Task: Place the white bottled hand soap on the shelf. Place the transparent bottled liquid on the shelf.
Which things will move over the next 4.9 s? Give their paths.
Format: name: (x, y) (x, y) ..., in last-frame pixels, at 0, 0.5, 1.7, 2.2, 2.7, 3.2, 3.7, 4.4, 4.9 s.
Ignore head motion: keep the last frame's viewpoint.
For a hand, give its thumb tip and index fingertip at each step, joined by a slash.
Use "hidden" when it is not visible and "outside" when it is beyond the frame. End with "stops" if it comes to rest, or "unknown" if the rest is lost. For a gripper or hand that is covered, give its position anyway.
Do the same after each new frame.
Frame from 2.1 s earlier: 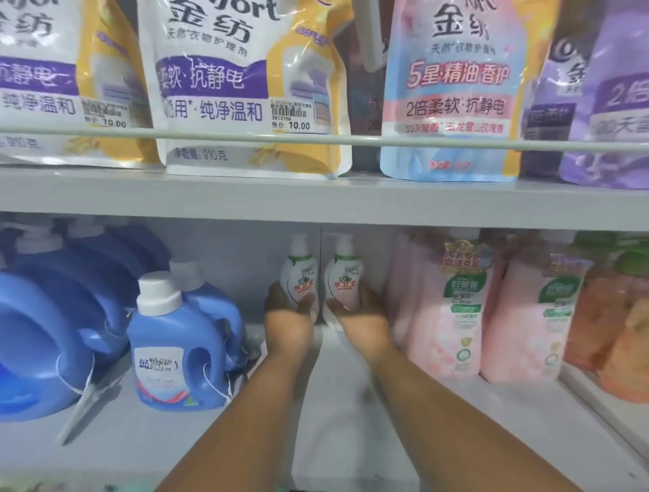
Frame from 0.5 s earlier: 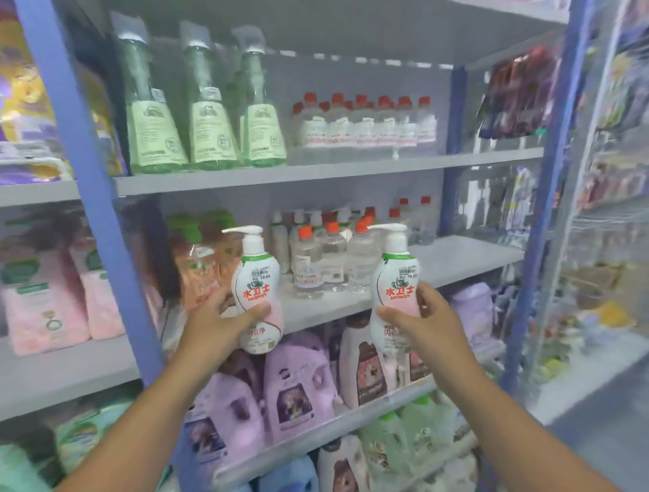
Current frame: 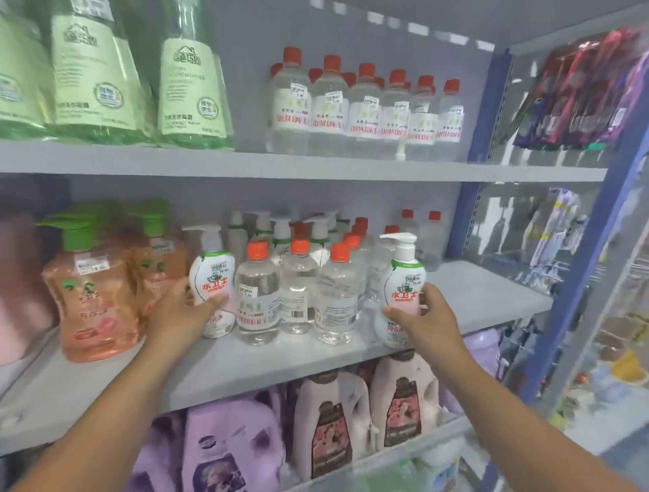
white pump soap bottle: (213, 286) (225, 268) stops
white pump soap bottle: (401, 292) (394, 266) (391, 252) stops
clear bottle with red cap: (258, 294) (258, 294) (454, 33) (307, 100) (314, 100) (303, 105) (305, 103) (328, 105) (328, 105)
clear bottle with red cap: (337, 296) (337, 296) (543, 85) (386, 101) (354, 106) (348, 109) (348, 108) (358, 105) (358, 105)
left hand: (225, 296)/(211, 284) (232, 285)/(229, 283) (494, 36)/(440, 8) (347, 101)/(284, 81) (332, 122)/(334, 93) (321, 132)/(290, 105) (322, 132)/(290, 100) (350, 77)/(315, 38) (318, 292)/(282, 271)
right hand: (384, 309)/(402, 292) (390, 284)/(401, 271) (553, 79)/(519, 83) (373, 97)/(381, 104) (346, 97)/(343, 100) (347, 70)/(344, 67) (347, 67)/(343, 71) (429, 21)/(426, 6) (349, 276)/(364, 247)

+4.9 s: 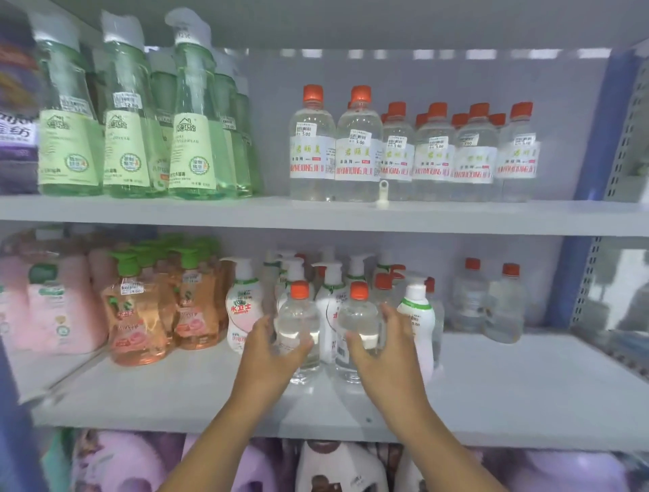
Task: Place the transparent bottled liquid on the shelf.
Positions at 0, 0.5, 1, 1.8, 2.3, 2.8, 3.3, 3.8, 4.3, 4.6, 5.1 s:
clear bottle with red cap: (298, 333) (296, 339) (410, 339) (455, 137) (427, 149) (405, 155) (406, 156) (409, 154) stops
clear bottle with red cap: (358, 333) (358, 337) (487, 353) (512, 141) (472, 146) (453, 152) (451, 155) (453, 155) (455, 154) stops
left hand: (315, 343)/(285, 314) (322, 360)/(296, 338) (485, 423)/(416, 329) (493, 159)/(436, 160) (460, 95)/(434, 60) (422, 99)/(408, 102) (423, 101)/(396, 105) (419, 99)/(407, 103) (419, 109)/(405, 111) (429, 109)/(407, 111) (421, 106)/(405, 109)
right hand: (347, 333)/(375, 301) (336, 348)/(370, 317) (485, 395)/(495, 313) (495, 144)/(509, 136) (448, 151)/(457, 130) (448, 94)/(465, 125) (450, 95)/(444, 101) (444, 96)/(442, 102) (447, 95)/(451, 105) (449, 99)/(450, 108) (444, 99)/(453, 109)

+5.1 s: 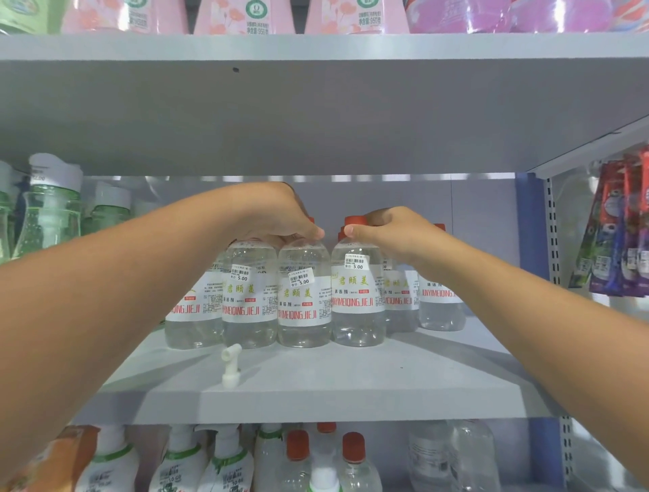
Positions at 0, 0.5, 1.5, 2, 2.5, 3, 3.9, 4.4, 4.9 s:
white pump soap bottle: (323, 481) (323, 481) (323, 481) (323, 481) outside outside outside hidden hidden
clear bottle with red cap: (194, 304) (194, 304) (196, 284) (201, 264) stops
clear bottle with red cap: (249, 292) (249, 292) (252, 283) (257, 265) stops
clear bottle with red cap: (357, 283) (355, 284) (414, 294) stops
clear bottle with red cap: (295, 464) (295, 464) (295, 464) (295, 464) (295, 464) outside (475, 358) (432, 280) (406, 287)
clear bottle with red cap: (356, 465) (356, 465) (356, 465) (356, 465) outside outside outside (501, 282) (471, 281)
left hand: (322, 233)/(308, 235) (308, 194)/(300, 192) (198, 275)/(184, 253) outside outside outside unknown
right hand: (343, 227)/(355, 237) (348, 220)/(350, 221) (238, 231)/(256, 220) outside outside outside outside (515, 282)/(514, 269) (471, 283)/(476, 275)

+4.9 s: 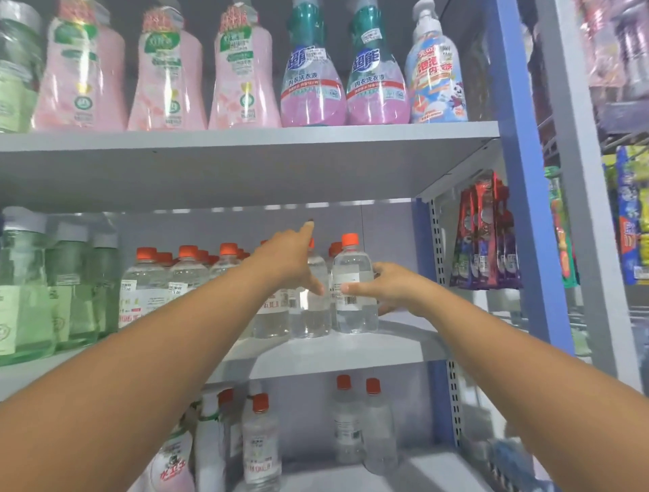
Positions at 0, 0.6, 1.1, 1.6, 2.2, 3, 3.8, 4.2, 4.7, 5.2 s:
clear bottle with red cap: (377, 426) (377, 426) (377, 426) (377, 426) (377, 426) (377, 426) (377, 426) (377, 426) (376, 420) (377, 440)
left hand: (326, 293)/(308, 225) (329, 252)/(313, 246) (326, 252)/(309, 252) (321, 251)/(312, 249) (321, 249)/(303, 253) (319, 247)/(308, 252) (291, 298)/(262, 271) (253, 473)/(227, 457) (278, 461)/(265, 454) (282, 466)/(260, 452)
right hand: (340, 286)/(350, 280) (331, 243)/(348, 251) (338, 245)/(345, 252) (336, 249)/(345, 253) (342, 250)/(346, 254) (343, 250)/(345, 257) (366, 303)/(379, 274) (377, 459)/(391, 434) (358, 436)/(371, 413) (363, 457)/(380, 435)

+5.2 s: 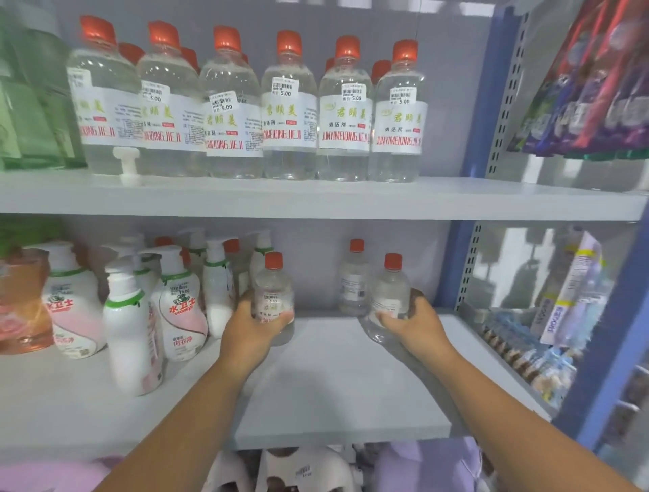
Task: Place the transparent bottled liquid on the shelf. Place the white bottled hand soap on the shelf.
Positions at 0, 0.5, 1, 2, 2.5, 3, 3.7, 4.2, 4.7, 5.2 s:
clear bottle with red cap: (273, 299) (309, 330) (348, 43) (347, 108) (346, 110) (347, 110) (351, 107) stops
clear bottle with red cap: (389, 299) (421, 348) (498, 72) (417, 108) (419, 111) stops
white pump soap bottle: (217, 289) (217, 289) (217, 289) (217, 289) (217, 289) (217, 289) (217, 289) (217, 289) (217, 289) (279, 290)
left hand: (294, 312)/(271, 299) (363, 401)/(308, 314) (430, 43)/(347, 30) (388, 105)/(349, 109) (365, 148)/(345, 121) (366, 148)/(341, 121) (363, 149)/(340, 124) (359, 133)/(314, 73) (246, 302)/(225, 283) (246, 288)/(233, 284)
right hand: (375, 312)/(394, 295) (410, 387)/(423, 327) (477, 78)/(494, 72) (407, 109)/(411, 106) (404, 140)/(422, 118) (410, 148)/(429, 106) (408, 146)/(412, 129) (441, 127)/(464, 89) (340, 306)/(355, 295) (340, 288)/(355, 279)

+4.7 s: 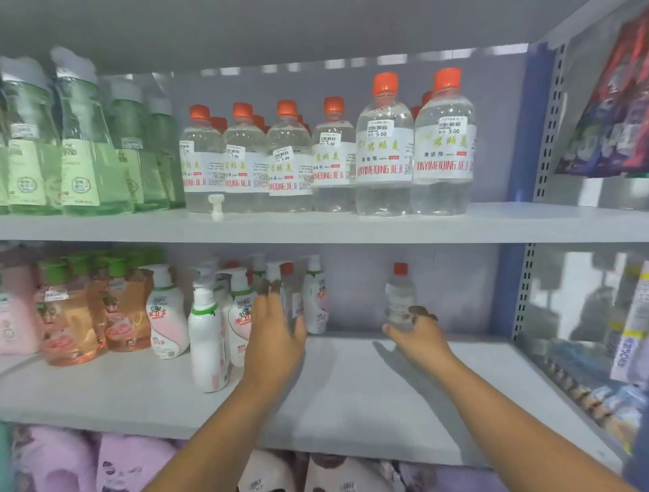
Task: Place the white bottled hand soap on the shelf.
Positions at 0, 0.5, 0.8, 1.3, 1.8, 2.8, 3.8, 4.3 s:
clear bottle with red cap: (400, 297) (399, 300) (400, 302) (395, 300) (406, 322) (317, 102) (325, 156) (331, 158)
clear bottle with red cap: (290, 292) (290, 292) (290, 292) (289, 290) (314, 330) (134, 52) (244, 137) (264, 153)
white pump soap bottle: (275, 284) (326, 301) (353, 310) stops
left hand: (297, 317)/(280, 300) (297, 307)/(287, 302) (357, 294)/(343, 252) (299, 266)/(292, 270) (310, 292)/(315, 283) (188, 72)/(158, 17) unknown
right hand: (383, 327)/(398, 317) (385, 310)/(400, 303) (386, 311)/(403, 304) (382, 308)/(398, 299) (391, 333)/(404, 319) (282, 108)/(312, 61) (296, 136)/(345, 96) (312, 94)/(326, 93)

